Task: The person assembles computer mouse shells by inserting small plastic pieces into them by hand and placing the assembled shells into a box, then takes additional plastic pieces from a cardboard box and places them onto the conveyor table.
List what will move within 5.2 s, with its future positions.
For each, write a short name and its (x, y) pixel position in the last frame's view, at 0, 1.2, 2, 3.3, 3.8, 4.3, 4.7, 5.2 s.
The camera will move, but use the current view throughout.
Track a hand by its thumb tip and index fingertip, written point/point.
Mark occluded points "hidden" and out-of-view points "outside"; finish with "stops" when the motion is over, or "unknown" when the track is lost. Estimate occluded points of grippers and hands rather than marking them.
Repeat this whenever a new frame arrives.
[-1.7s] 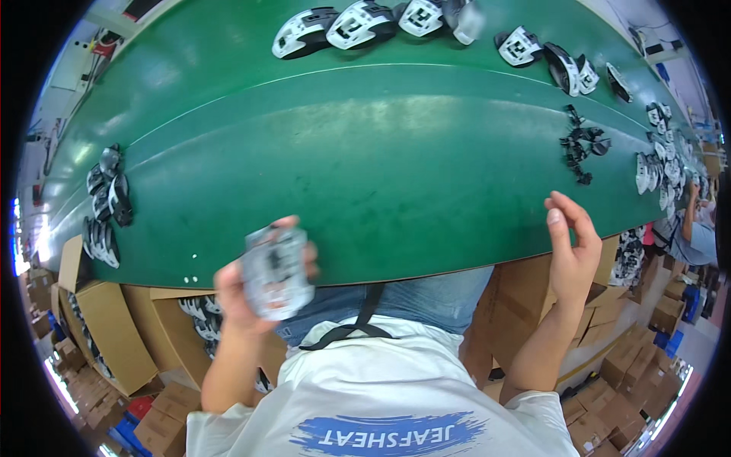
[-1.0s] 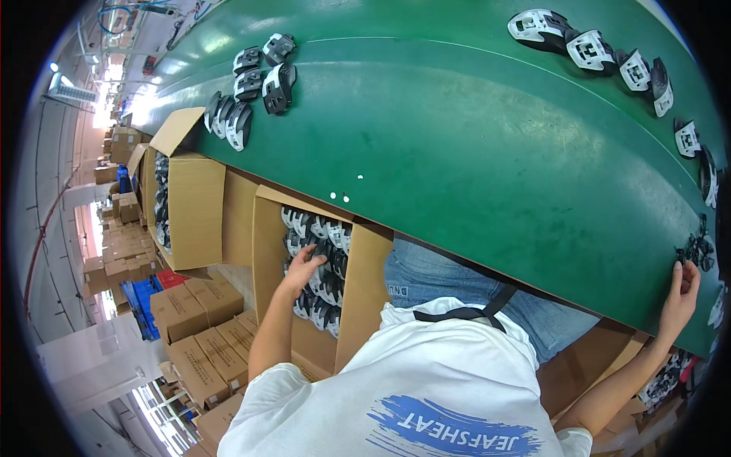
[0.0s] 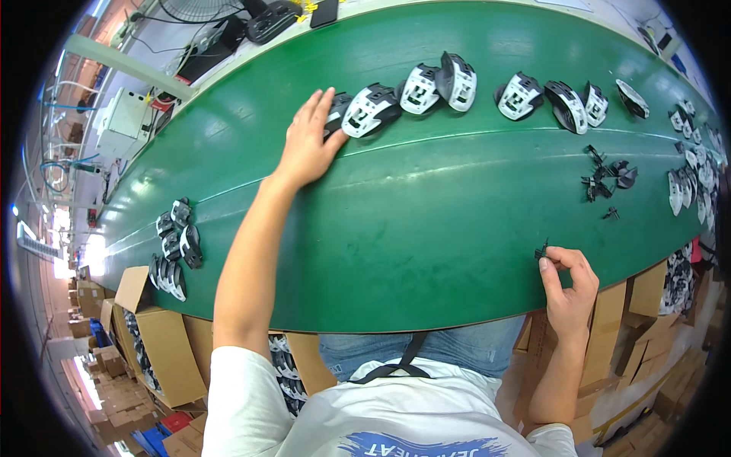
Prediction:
black and white mouse shell: (335, 114) (428, 311) (445, 316) (449, 322) (441, 322) (442, 321) (442, 320) (440, 327)
small black plastic piece: (541, 251) (430, 308) (444, 311) hidden hidden hidden hidden (438, 323)
left hand: (339, 135)/(326, 93) (406, 277)/(450, 292) (421, 284)/(466, 298) (438, 325)/(449, 287) (423, 318)/(444, 291) (429, 325)/(444, 287) (421, 314)/(445, 292) (408, 311)/(449, 296)
right hand: (543, 262)/(547, 254) (459, 323)/(457, 317) (471, 322)/(464, 314) (462, 318)/(462, 311) (454, 320)/(450, 313) (461, 322)/(452, 316) (457, 322)/(450, 319) (454, 335)/(455, 319)

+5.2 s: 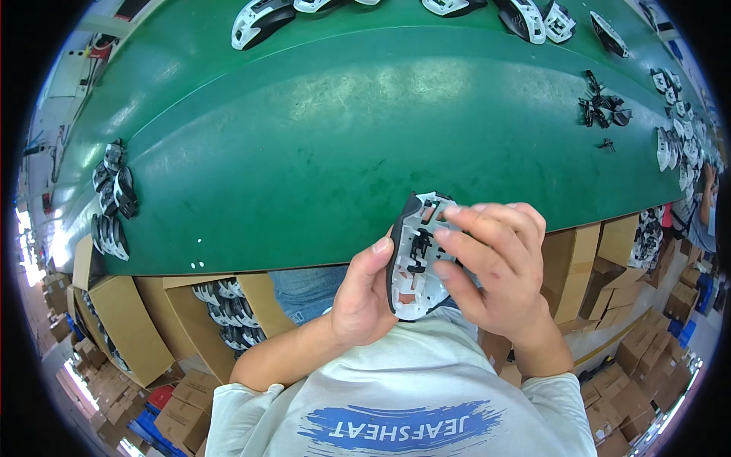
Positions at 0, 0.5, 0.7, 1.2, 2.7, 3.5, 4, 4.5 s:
black and white mouse shell: (420, 255) (429, 251) (436, 252) (419, 241) (210, 328) hidden hidden hidden
black and white mouse shell: (263, 22) (263, 22) (263, 22) (263, 22) (263, 22) (263, 22) (223, 31) (200, 146)
small black plastic piece: (607, 145) (607, 145) (607, 145) (607, 145) (586, 110) (534, 158) (502, 153) (503, 167)
left hand: (378, 234)/(429, 213) (384, 234)/(430, 201) (407, 253)/(439, 206) (402, 255)/(413, 191) (216, 327)/(204, 327) (130, 293)/(121, 289) (231, 44)/(213, 15) (152, 154)/(185, 114)
right hand: (442, 264)/(445, 243) (448, 292)/(451, 254) (441, 309)/(437, 280) (419, 310)/(418, 273) (585, 117)/(592, 108) (552, 166)/(553, 158) (519, 172)/(525, 150) (503, 172)/(507, 160)

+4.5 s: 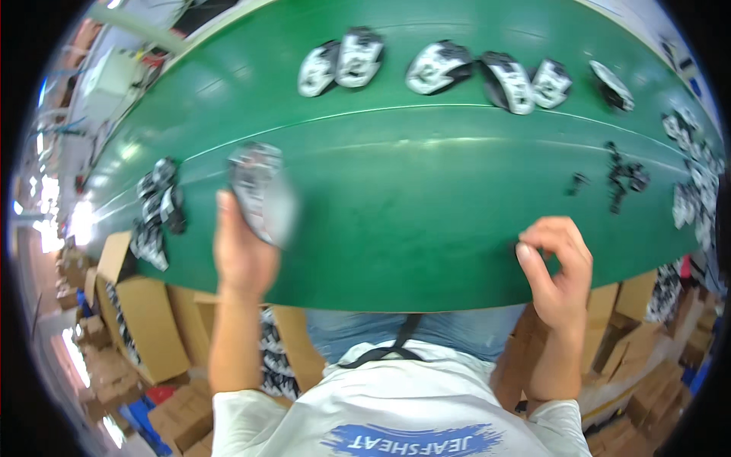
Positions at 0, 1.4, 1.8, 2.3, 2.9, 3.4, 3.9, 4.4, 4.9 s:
black and white mouse shell: (263, 192) (442, 296) (444, 295) (447, 290) (444, 289) (436, 283) (423, 278) (433, 282) (432, 281)
small black plastic piece: (522, 242) (447, 294) (442, 289) (439, 287) hidden hidden (416, 274) (423, 277) (426, 277)
left hand: (219, 192)/(250, 161) (406, 286)/(440, 252) (413, 281)/(449, 255) (399, 268)/(448, 247) (413, 294)/(442, 250) (406, 285)/(431, 241) (363, 256)/(425, 228) (374, 262)/(431, 238) (396, 264)/(433, 245)
right hand: (521, 247)/(525, 238) (457, 308)/(454, 305) (452, 307)/(453, 290) (453, 333)/(454, 304) (445, 342)/(434, 315) (440, 330)/(428, 306) (449, 324)/(441, 310) (447, 332)/(433, 300) (449, 322)/(434, 297)

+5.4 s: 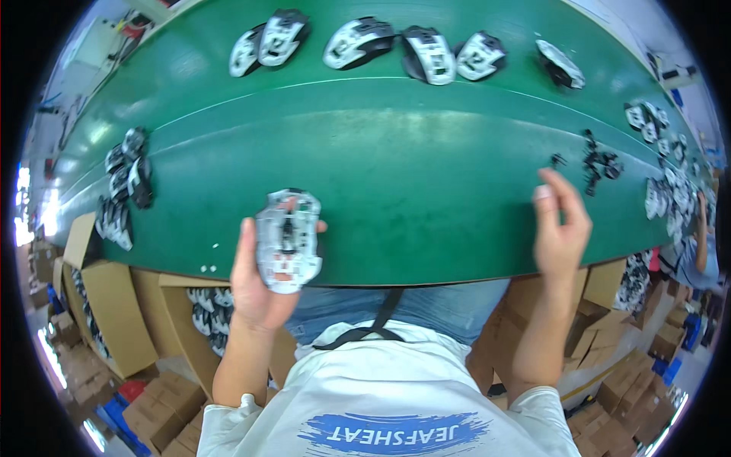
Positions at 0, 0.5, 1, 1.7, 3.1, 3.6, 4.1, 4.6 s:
black and white mouse shell: (288, 240) (191, 336) (205, 312) hidden hidden hidden hidden hidden
black and white mouse shell: (247, 51) (247, 51) (247, 51) (247, 51) (430, 259) (422, 259) (429, 256) (419, 255)
small black plastic piece: (557, 161) (563, 147) (575, 163) (544, 200) (448, 246) (429, 250) hidden hidden
left hand: (239, 221)/(287, 197) (176, 334)/(182, 326) (222, 313)/(205, 310) (216, 92)/(191, 66) (404, 268)/(424, 219) (400, 266)/(419, 223) (418, 281)/(422, 216) (409, 272)/(411, 217)
right hand: (542, 191)/(546, 175) (561, 154)/(566, 145) (579, 168)/(581, 161) (550, 209)/(553, 205) (431, 255)/(449, 252) (435, 264)/(441, 253) (427, 310)/(424, 283) (419, 304)/(414, 278)

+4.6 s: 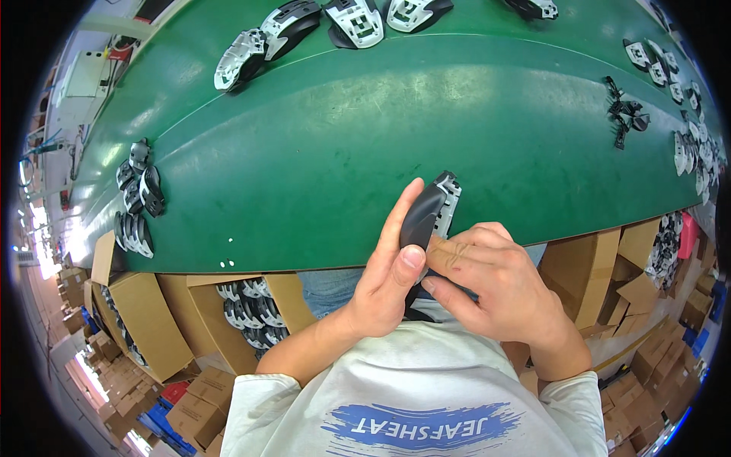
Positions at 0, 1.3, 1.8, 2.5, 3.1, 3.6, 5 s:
black and white mouse shell: (429, 228) (381, 223) (239, 341) hidden hidden hidden hidden
black and white mouse shell: (240, 61) (240, 61) (240, 61) (240, 61) (240, 61) (215, 35) (449, 242)
small black plastic piece: hidden hidden (622, 120) (606, 158) (578, 216) (481, 197) (434, 237)
left hand: (415, 250)/(419, 187) (314, 229)/(376, 188) (232, 342)/(237, 327) (182, 308)/(171, 302) (211, 90)/(193, 74) (215, 43)/(203, 57) (418, 215)/(447, 164)
right hand: (435, 284)/(427, 256) (604, 144)/(614, 124) (623, 131)/(625, 124) (613, 163)/(610, 161) (581, 224)/(582, 220) (481, 202)/(488, 194) (439, 243)/(455, 240)

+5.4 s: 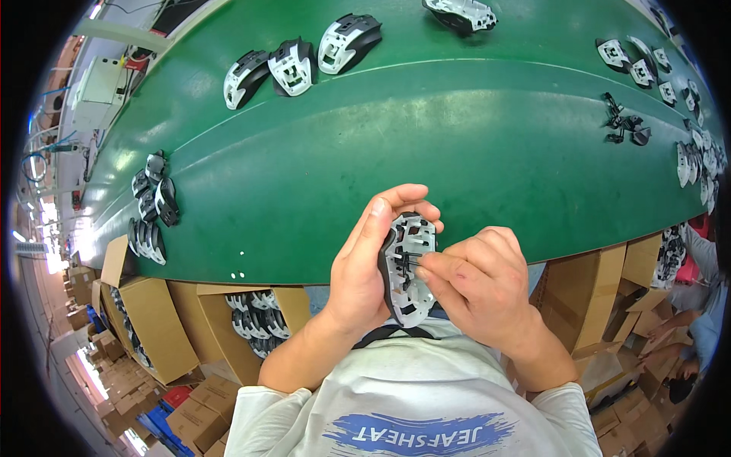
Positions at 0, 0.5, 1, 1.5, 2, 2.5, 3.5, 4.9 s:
black and white mouse shell: (409, 270) (420, 278) (419, 279) (413, 279) (417, 276) (394, 262) (213, 325) hidden
small black plastic piece: (408, 264) (419, 271) (417, 273) (409, 274) (401, 265) (393, 258) (218, 321) hidden
left hand: (378, 203)/(424, 191) (403, 214)/(442, 204) (402, 210)/(446, 208) (389, 204)/(440, 201) (408, 233)/(440, 213) (369, 196)/(412, 188) (192, 301)/(207, 282) (180, 153)/(167, 137)
right hand: (425, 272)/(432, 266) (438, 274)/(443, 275) (438, 284)/(441, 269) (437, 312)/(433, 278) (428, 327)/(416, 301) (428, 311)/(415, 286) (611, 159)/(621, 139) (570, 173)/(573, 156)

